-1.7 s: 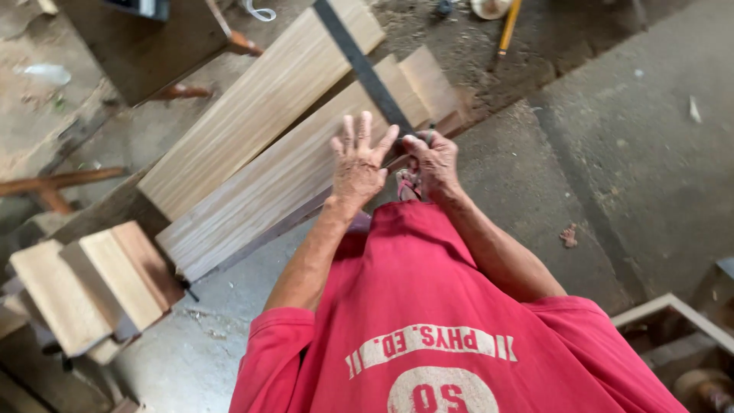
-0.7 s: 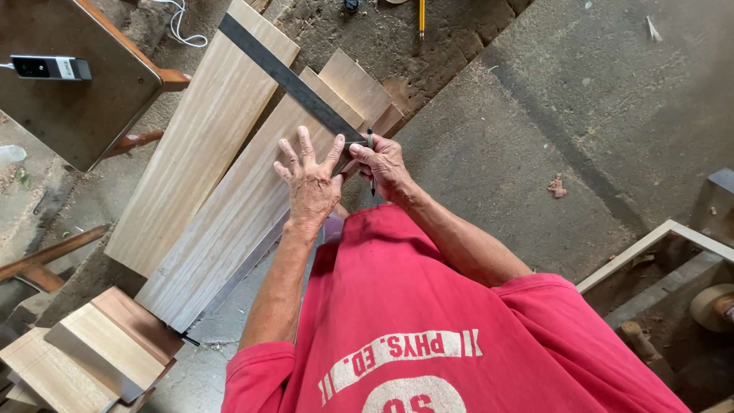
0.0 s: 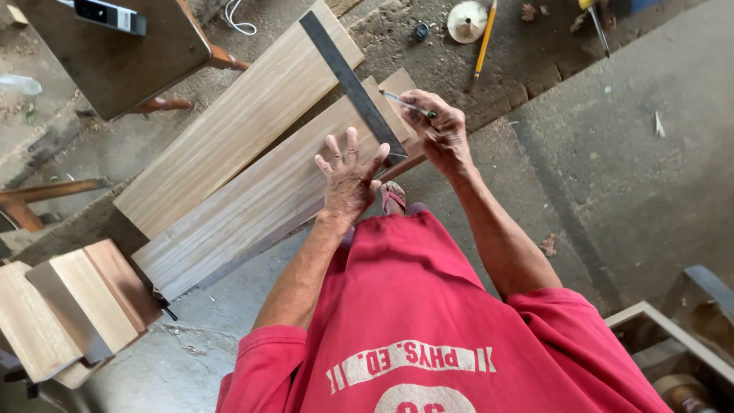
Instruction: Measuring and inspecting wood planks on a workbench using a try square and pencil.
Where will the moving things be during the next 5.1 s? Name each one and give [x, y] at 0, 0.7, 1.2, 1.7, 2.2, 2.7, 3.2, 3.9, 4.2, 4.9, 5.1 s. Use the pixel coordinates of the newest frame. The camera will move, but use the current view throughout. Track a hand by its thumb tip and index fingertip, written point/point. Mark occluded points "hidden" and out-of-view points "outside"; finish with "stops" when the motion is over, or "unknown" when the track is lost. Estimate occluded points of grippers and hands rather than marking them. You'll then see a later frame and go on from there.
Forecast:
metal try square: [356, 92] [354, 91] [356, 91] [501, 44] outside stops
marking pen: [408, 106] [382, 96] [436, 161] hidden hidden hidden hidden [364, 134] [369, 144] [404, 164] [414, 170]
long pale wood plank: [241, 124] [241, 124] [241, 124] [241, 124] [241, 124] [241, 124] [238, 126] [225, 187] [230, 187] [248, 187] [254, 189]
left hand: [380, 185]/[387, 145] [376, 184]/[386, 147] [377, 179]/[388, 146] [303, 208]/[283, 192] [223, 254]/[208, 252] [133, 248]/[136, 255] [123, 217]/[131, 223] [125, 304]/[121, 296] [141, 303]/[138, 292] [233, 224]/[241, 217] [243, 228]/[245, 218]
right hand: [404, 113]/[404, 101] [378, 101]/[378, 90] [428, 165]/[428, 178] [531, 76]/[530, 89] [560, 60]/[571, 72] [369, 21]/[372, 21] [308, 5]/[313, 10] [346, 102]/[342, 89] [348, 112]/[349, 107] [391, 141]/[390, 126] [401, 148]/[398, 133]

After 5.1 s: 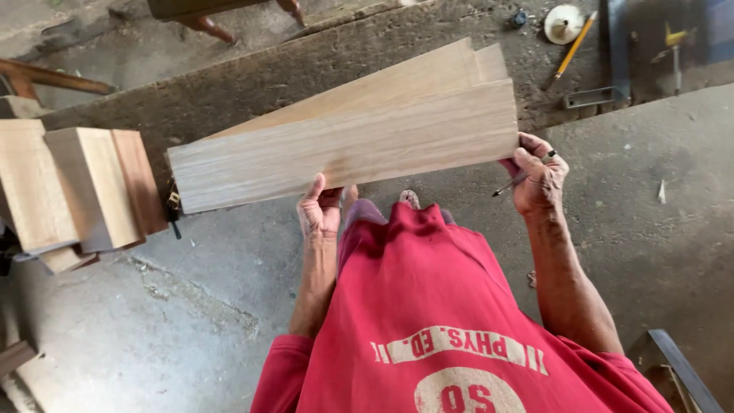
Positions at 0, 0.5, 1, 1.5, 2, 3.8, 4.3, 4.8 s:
metal try square: [619, 52] [619, 52] [619, 52] [619, 52] [619, 52] [662, 69] [662, 218] [543, 207]
marking pen: [523, 174] [512, 200] [522, 208] [534, 243] [607, 169] [636, 167] hidden hidden
long pale wood plank: [346, 145] [308, 138] [253, 83] [310, 139] [325, 123] [312, 118] stops
left hand: [318, 179]/[317, 171] [291, 167]/[285, 163] [215, 39]/[215, 56] [350, 118]/[312, 104] [331, 148]/[308, 122] [475, 354]/[519, 322] [575, 243]/[605, 193] [429, 192]/[457, 196]
right hand: [520, 151]/[519, 137] [505, 177]/[500, 171] [512, 184]/[506, 183] [528, 212]/[523, 213] [616, 132]/[615, 141] [656, 144]/[666, 156] [659, 243]/[701, 245] [609, 246]/[603, 236]

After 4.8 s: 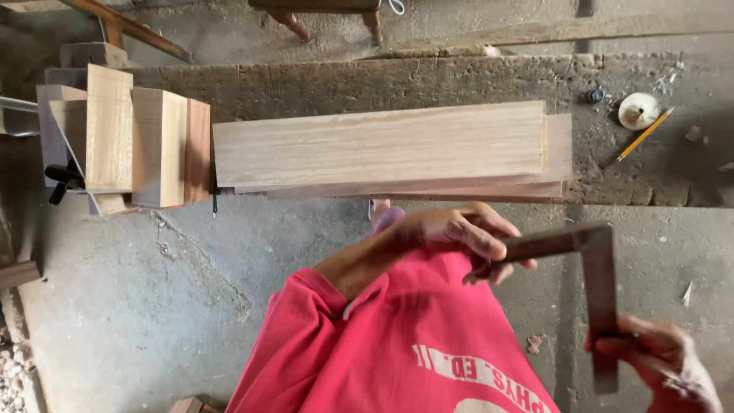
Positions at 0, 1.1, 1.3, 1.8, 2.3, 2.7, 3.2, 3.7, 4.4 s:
metal try square: [599, 293] [567, 272] [577, 270] [599, 253] [607, 234] [498, 178] [472, 149] [477, 113] [480, 101]
marking pen: hidden [556, 290] [565, 288] [587, 282] [591, 268] [495, 215] [476, 206] [486, 185] [503, 150]
long pale wood plank: [381, 145] [403, 145] [356, 132] [354, 136] [355, 142] [345, 155] [351, 133] [353, 118] [359, 113]
left hand: [492, 251]/[516, 260] [348, 146]/[359, 134] [351, 147]/[354, 130] [360, 156]/[360, 126] [370, 153]/[334, 137] [366, 146]/[341, 131] [453, 151]/[457, 106] [448, 144]/[450, 114] [448, 145]/[452, 115]
right hand: [646, 341]/[641, 329] [543, 287]/[544, 288] [551, 290]/[551, 288] [568, 281]/[567, 278] [574, 266]/[570, 260] [481, 214]/[478, 222] [461, 203]/[458, 210] [491, 199]/[493, 206] [503, 159]/[513, 153]

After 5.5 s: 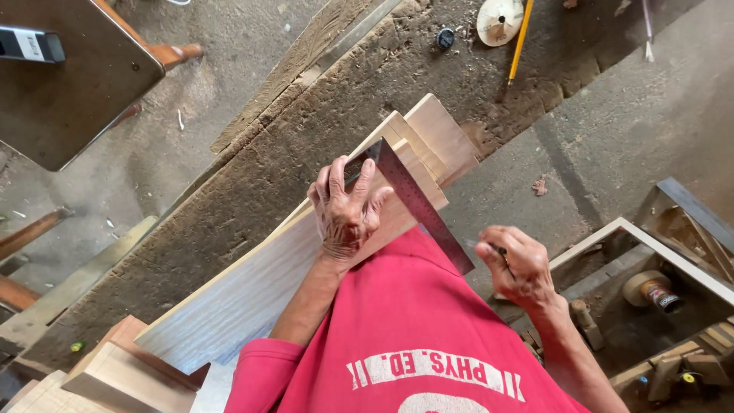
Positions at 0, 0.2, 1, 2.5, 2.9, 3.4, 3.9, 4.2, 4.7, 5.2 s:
metal try square: [420, 204] [420, 209] [569, 144] [579, 156] [572, 126] [557, 142] [566, 138] [560, 128] [566, 138] [539, 144]
marking pen: [495, 248] [511, 239] [567, 207] [561, 230] [563, 204] [547, 212] [536, 218] [529, 211] hidden hidden
long striped wood plank: [413, 138] [413, 138] [413, 138] [253, 186] [223, 210] stops
long pale wood plank: [292, 264] [293, 293] [260, 253] [330, 197] stops
long pinkish wood plank: [444, 135] [444, 135] [444, 135] [444, 135] [329, 181] [300, 198] [229, 253] [145, 288] [265, 203] [299, 206]
left hand: [390, 191]/[370, 162] [394, 194]/[374, 164] [275, 243]/[232, 184] [231, 153]/[200, 137] [372, 222]/[320, 158] [343, 215]/[296, 126] [226, 239]/[189, 260] [131, 293]/[100, 271] [211, 252]/[206, 241] [309, 249]/[312, 262]
right hand: [476, 248]/[484, 239] [453, 236]/[453, 227] [557, 198]/[548, 203] [567, 206]/[560, 212] [568, 178]/[566, 189] [553, 185]/[544, 189] [558, 179]/[549, 185] [551, 174]/[544, 180] [556, 182]/[548, 186] [536, 185]/[528, 191]

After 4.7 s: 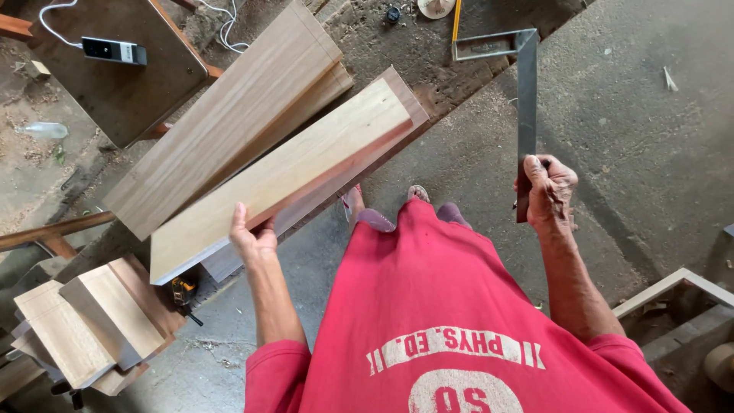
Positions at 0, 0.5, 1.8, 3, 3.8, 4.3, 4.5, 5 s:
metal try square: [528, 115] [509, 127] [502, 143] [521, 131] [430, 232] [373, 110] [382, 103] [385, 93]
marking pen: hidden hidden hidden [514, 208] [457, 199] [422, 193] [419, 183] [414, 178]
long pinkish wood plank: [284, 178] [301, 173] [303, 194] [304, 192] [294, 173] [294, 173] [296, 169] [296, 163]
left hand: [239, 206]/[242, 208] [306, 211]/[311, 230] [289, 212]/[264, 178] [292, 233]/[289, 220] [345, 206]/[343, 182] [400, 199]/[390, 207] [396, 181]/[383, 143] [389, 178]/[400, 141]
right hand: [529, 158]/[525, 165] [515, 167]/[511, 175] [504, 180]/[500, 189] [524, 173]/[520, 181] [455, 234]/[452, 245] [410, 172]/[409, 175] [409, 161]/[408, 168] [408, 150]/[406, 155]

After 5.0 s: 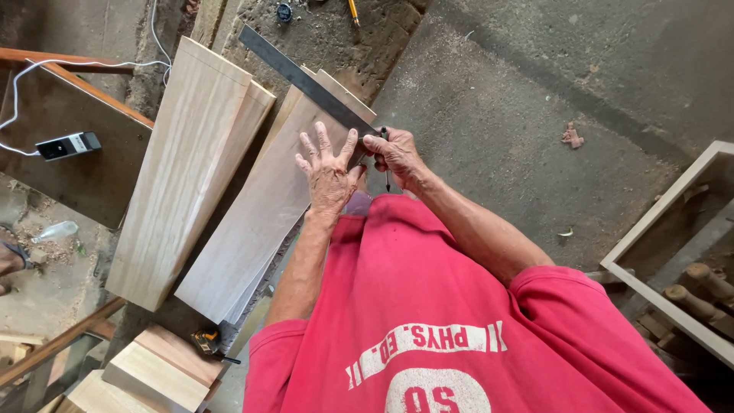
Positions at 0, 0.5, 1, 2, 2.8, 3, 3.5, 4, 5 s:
metal try square: [315, 92] [317, 92] [317, 92] [302, 93] [298, 96] [302, 97] [301, 100] outside outside
marking pen: [385, 161] [386, 161] [387, 137] [334, 99] [325, 103] [358, 124] [373, 141] [412, 22] [429, 33]
long pinkish wood plank: [273, 197] [275, 196] [275, 196] [260, 208] [259, 214] [262, 213] [258, 216] [256, 207] [165, 198]
left hand: [363, 171]/[354, 131] [364, 173]/[356, 134] [364, 171]/[357, 134] [356, 174]/[347, 137] [355, 178]/[348, 140] [357, 177]/[350, 140] [351, 183]/[339, 150] [264, 233]/[283, 223] [161, 254]/[173, 246]
right hand: [366, 137]/[367, 142] [367, 139]/[369, 144] [371, 140]/[374, 151] [341, 110]/[336, 90] [325, 106]/[322, 96] [360, 130]/[358, 123] [363, 145]/[362, 151] outside outside/[425, 3]

